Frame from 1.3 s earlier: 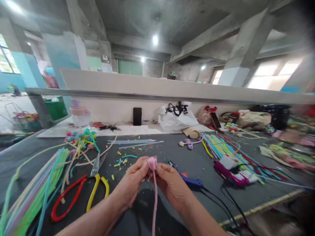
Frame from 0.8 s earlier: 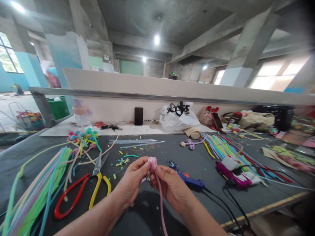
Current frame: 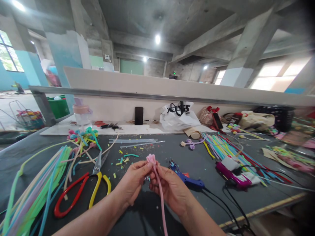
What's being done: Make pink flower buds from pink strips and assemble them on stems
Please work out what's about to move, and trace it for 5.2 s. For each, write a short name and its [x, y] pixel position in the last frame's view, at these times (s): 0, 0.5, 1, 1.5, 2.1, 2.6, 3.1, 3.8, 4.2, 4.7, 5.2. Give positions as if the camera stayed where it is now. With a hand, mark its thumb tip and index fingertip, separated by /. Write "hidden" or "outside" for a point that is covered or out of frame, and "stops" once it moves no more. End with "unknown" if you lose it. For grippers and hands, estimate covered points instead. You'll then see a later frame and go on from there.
pink pipe-cleaner flower bud with stem: [152, 161] [154, 164] [154, 165] [156, 169] [153, 165] [99, 135] [44, 182] [135, 152] [140, 152] [134, 153] [131, 149]
scissors with red and yellow handles: [94, 180] [94, 180] [94, 180] [94, 180] [94, 180] [94, 180] [89, 162] [133, 160] [159, 159] [166, 157] [161, 169]
left hand: [154, 164]/[157, 167] [156, 168]/[157, 178] [158, 170]/[157, 180] [158, 173]/[161, 180] [156, 169]/[159, 169] [104, 137]/[110, 140] [49, 185]/[61, 187] [134, 154]/[139, 155] [140, 151]/[143, 157] [134, 154]/[135, 158] [133, 152]/[133, 155]
right hand: [157, 165]/[153, 169] [156, 168]/[155, 173] [156, 170]/[155, 172] [158, 173]/[155, 174] [155, 170]/[152, 172] unknown

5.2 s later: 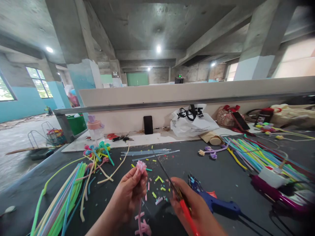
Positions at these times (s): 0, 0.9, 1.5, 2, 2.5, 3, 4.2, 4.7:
pink pipe-cleaner flower bud with stem: [141, 168] [149, 176] [145, 170] [147, 173] [147, 174] [147, 174] [154, 194] [150, 189]
scissors with red and yellow handles: [178, 195] [174, 196] [178, 191] [174, 194] [173, 194] [181, 194] [183, 202] [186, 200]
left hand: [144, 171]/[144, 175] [149, 180]/[145, 190] [147, 172]/[148, 179] [149, 179]/[151, 180] [149, 180]/[151, 187] [148, 177]/[150, 180] [153, 192]/[154, 200] [150, 190]/[152, 202]
right hand: [173, 199]/[168, 185] [181, 207]/[167, 183] [180, 204]/[170, 182] [180, 205]/[169, 182] [178, 206]/[168, 185] [180, 202]/[170, 182] [184, 211]/[172, 194] [186, 209]/[172, 193]

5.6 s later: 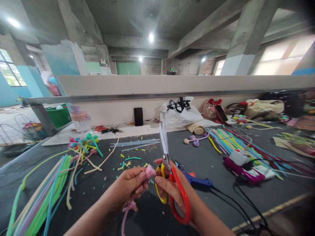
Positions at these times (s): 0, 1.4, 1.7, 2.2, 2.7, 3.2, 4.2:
pink pipe-cleaner flower bud with stem: [150, 172] [152, 186] [151, 185] [132, 159] [130, 160] [132, 161] [132, 161]
scissors with red and yellow handles: [168, 171] [167, 174] [168, 172] [163, 178] [156, 180] [155, 182] [154, 184]
left hand: [148, 172]/[151, 180] [155, 180]/[157, 195] [155, 181]/[156, 194] [135, 159]/[137, 163] [135, 162]/[137, 169] [136, 163]/[137, 167] [136, 163]/[138, 170]
right hand: [157, 176]/[157, 164] [156, 181]/[155, 168] [158, 175]/[157, 165] [153, 179]/[154, 170] [157, 189]/[152, 170] [154, 187]/[152, 171] [151, 187]/[149, 179]

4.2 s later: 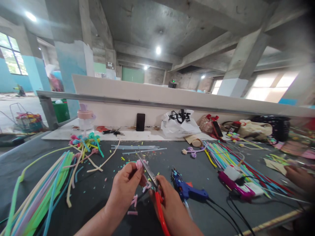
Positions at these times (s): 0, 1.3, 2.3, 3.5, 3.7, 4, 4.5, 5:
pink pipe-cleaner flower bud with stem: [139, 165] [139, 164] [142, 167] [142, 171] [142, 171] [141, 170] stops
scissors with red and yellow handles: [157, 189] [161, 188] [159, 189] [164, 191] [164, 192] [160, 191] [162, 187] [165, 183]
left hand: [143, 166]/[143, 174] [143, 164]/[148, 171] [142, 168]/[145, 181] [143, 171]/[140, 186] [144, 171]/[141, 186] [143, 169]/[142, 183] [142, 166]/[148, 173] [147, 171]/[145, 174]
right hand: [153, 192]/[152, 183] [154, 190]/[153, 180] [159, 199]/[153, 181] [168, 201]/[156, 185] [167, 202]/[156, 187] [162, 202]/[156, 192] [156, 194]/[156, 188] [159, 187]/[157, 184]

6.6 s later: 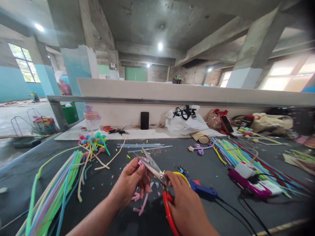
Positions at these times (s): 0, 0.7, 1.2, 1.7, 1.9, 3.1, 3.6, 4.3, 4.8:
pink pipe-cleaner flower bud with stem: [143, 163] [144, 165] [143, 164] [142, 165] [142, 165] [144, 167] [145, 165] [146, 170] [144, 163]
left hand: [147, 165]/[148, 170] [149, 167]/[150, 173] [148, 165]/[150, 171] [149, 168]/[145, 165] [149, 169]/[144, 165] [151, 173]/[148, 169] [149, 169]/[147, 170] [152, 172]/[148, 179] [150, 166]/[149, 164]

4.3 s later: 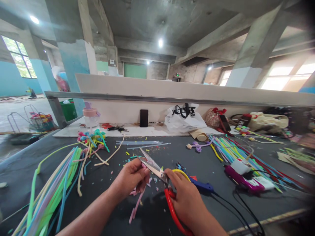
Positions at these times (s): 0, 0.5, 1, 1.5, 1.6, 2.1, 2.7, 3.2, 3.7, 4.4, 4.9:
pink pipe-cleaner flower bud with stem: [145, 166] [143, 159] [144, 160] [144, 163] [143, 163] [143, 162] [143, 161] [133, 158] [142, 161] [169, 167] [170, 165]
scissors with red and yellow handles: [166, 180] [168, 179] [165, 180] [164, 179] [164, 179] [166, 180] [166, 179] [151, 181] [120, 163] stops
left hand: [151, 168]/[147, 174] [149, 162]/[148, 160] [146, 166]/[144, 160] [148, 167]/[145, 162] [148, 167]/[146, 163] [150, 165]/[144, 161] [147, 169]/[146, 163] [132, 159]/[142, 158] [143, 165]/[146, 168] [170, 168]/[169, 175] [158, 164]/[156, 166]
right hand: [171, 190]/[162, 174] [171, 187]/[163, 171] [168, 188]/[161, 172] [166, 187]/[161, 172] [166, 187]/[161, 172] [169, 187]/[161, 171] [171, 188]/[163, 173] [147, 181]/[148, 168] [141, 157]/[137, 157] [170, 171]/[166, 166] [171, 168]/[165, 166]

